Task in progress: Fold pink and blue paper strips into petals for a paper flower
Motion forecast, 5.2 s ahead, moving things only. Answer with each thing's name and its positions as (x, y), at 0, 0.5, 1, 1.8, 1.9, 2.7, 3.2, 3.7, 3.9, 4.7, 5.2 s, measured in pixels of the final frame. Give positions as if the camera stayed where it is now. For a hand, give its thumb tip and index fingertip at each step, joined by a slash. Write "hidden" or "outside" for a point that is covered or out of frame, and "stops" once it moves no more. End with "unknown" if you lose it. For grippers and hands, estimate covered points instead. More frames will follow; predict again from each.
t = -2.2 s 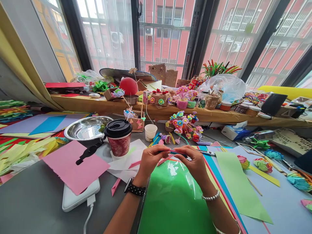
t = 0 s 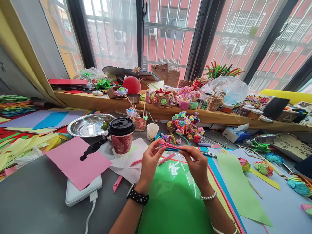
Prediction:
bundle of folded pink and blue paper strips: (169, 147) (171, 147) (171, 149) (169, 148) (169, 148) (163, 148) (162, 149) (162, 152) (172, 160) (173, 168) (174, 166)
left hand: (165, 147)/(163, 140) (167, 152)/(164, 141) (164, 151)/(165, 147) (171, 153)/(174, 149) (171, 153)/(174, 148) (166, 147)/(172, 146) (166, 147)/(172, 148) (168, 148)/(171, 152) (179, 158)/(180, 172) (182, 167)/(181, 180) (180, 165)/(177, 177)
right hand: (182, 152)/(179, 149) (185, 151)/(183, 148) (183, 152)/(181, 148) (173, 155)/(173, 156) (172, 156)/(172, 156) (172, 158)/(169, 156) (170, 159)/(168, 157) (172, 159)/(172, 159) (176, 155)/(176, 146) (173, 160)/(170, 154) (176, 156)/(171, 148)

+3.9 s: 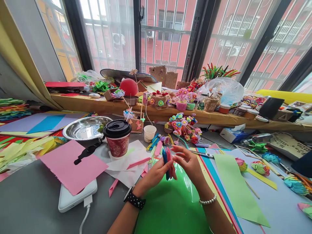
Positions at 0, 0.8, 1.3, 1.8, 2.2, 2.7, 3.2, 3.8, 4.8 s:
bundle of folded pink and blue paper strips: (168, 162) (170, 170) (170, 168) (169, 168) (170, 168) (171, 162) (170, 170) (173, 155) (172, 155)
left hand: (175, 160)/(177, 174) (178, 169)/(177, 182) (177, 167)/(174, 180) (177, 168)/(174, 178) (177, 166)/(174, 175) (177, 165)/(177, 169) (176, 176)/(170, 184) (175, 161)/(174, 154) (169, 156)/(169, 153)
right hand: (173, 157)/(172, 148) (170, 162)/(166, 156) (173, 158)/(167, 150) (172, 155)/(168, 159) (173, 161)/(167, 157) (169, 162)/(164, 159) (174, 168)/(165, 166) (182, 150)/(178, 149) (177, 158)/(175, 153)

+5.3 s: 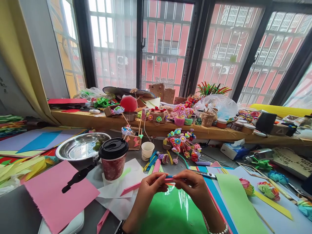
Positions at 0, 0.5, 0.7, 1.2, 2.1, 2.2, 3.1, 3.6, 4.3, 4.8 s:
left hand: (167, 177)/(167, 175) (166, 176)/(166, 184) (165, 176)/(165, 184) (165, 175)/(166, 183) (167, 182)/(168, 179) (167, 182)/(168, 180) (169, 183)/(171, 182) (166, 180)/(167, 177) stops
right hand: (175, 182)/(173, 180) (172, 186)/(169, 184) (173, 186)/(170, 183) (174, 186)/(172, 182) (177, 185)/(177, 170) (178, 185)/(176, 177) (175, 182)/(173, 179) (217, 161)/(213, 159) (209, 160)/(209, 155) (224, 153)/(222, 156)

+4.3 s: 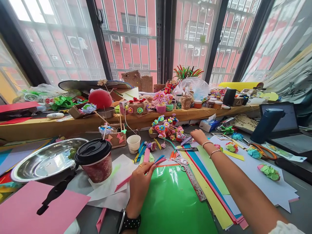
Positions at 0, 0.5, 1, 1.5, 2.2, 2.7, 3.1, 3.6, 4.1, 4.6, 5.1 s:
bundle of folded pink and blue paper strips: (157, 161) (157, 161) (152, 156) (148, 155) (143, 157) (149, 158) (150, 156) (151, 155) (156, 157) (156, 157) (153, 157)
thin craft wire: hidden (199, 131) (193, 140) (164, 159) (162, 162) (163, 161) (163, 164) (160, 162) (163, 161) (162, 162) (161, 163)
left hand: (155, 165)/(156, 164) (155, 165)/(156, 163) (150, 161)/(150, 158) (147, 161)/(148, 157) (142, 160)/(143, 158) (150, 161)/(151, 158) (149, 161)/(150, 158) (151, 161)/(151, 158) (154, 162)/(155, 159) stops
right hand: (191, 138)/(190, 134) (201, 130)/(200, 132) (197, 138)/(195, 139) (167, 158)/(164, 156) (164, 159)/(162, 163) (166, 159)/(162, 161) (164, 162)/(161, 164) (162, 163)/(158, 164) (164, 161)/(164, 169) stops

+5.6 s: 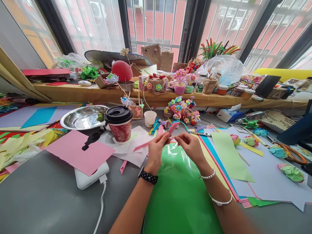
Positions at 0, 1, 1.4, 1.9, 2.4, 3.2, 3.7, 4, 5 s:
bundle of folded pink and blue paper strips: (170, 131) (169, 130) (169, 130) (169, 130) (169, 131) (169, 131) (169, 131) (169, 136) (183, 149)
thin craft wire: (175, 138) (173, 138) (174, 138) (174, 138) (174, 138) (174, 138) (174, 139) (176, 141) (202, 110)
left hand: (170, 134)/(170, 134) (168, 133)/(169, 132) (166, 133)/(168, 132) (167, 133)/(168, 132) (167, 133)/(168, 132) (167, 133)/(169, 133) (166, 133)/(167, 132) (168, 134)/(169, 136) (184, 150)/(185, 151)
right hand: (175, 137)/(176, 142) (174, 139)/(176, 144) (175, 139)/(176, 143) (175, 138)/(176, 143) (175, 138)/(176, 143) (175, 139)/(176, 144) (174, 139)/(176, 144) (177, 142)/(178, 146) (183, 141)/(183, 143)

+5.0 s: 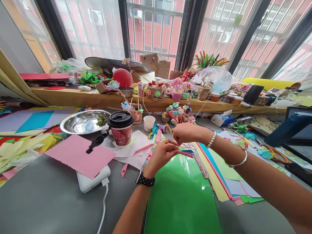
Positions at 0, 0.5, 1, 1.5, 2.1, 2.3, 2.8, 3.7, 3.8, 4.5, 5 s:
bundle of folded pink and blue paper strips: (181, 151) (177, 147) (177, 146) (175, 140) stops
thin craft wire: (197, 116) (207, 115) (171, 138) hidden hidden hidden hidden hidden hidden hidden hidden
left hand: (182, 152)/(183, 153) (178, 148)/(179, 146) (176, 145)/(177, 146) (173, 142)/(174, 142) (174, 143)/(175, 142) (173, 142)/(175, 142) (175, 142)/(176, 143) (176, 143)/(175, 139) (176, 144)/(175, 139) (175, 144)/(175, 138) (180, 149)/(177, 139)
right hand: (181, 144)/(181, 146) (179, 138)/(176, 139) (173, 135)/(173, 136) (178, 134)/(176, 137) (178, 135)/(178, 139) (179, 140)/(178, 138) (182, 143)/(181, 139) stops

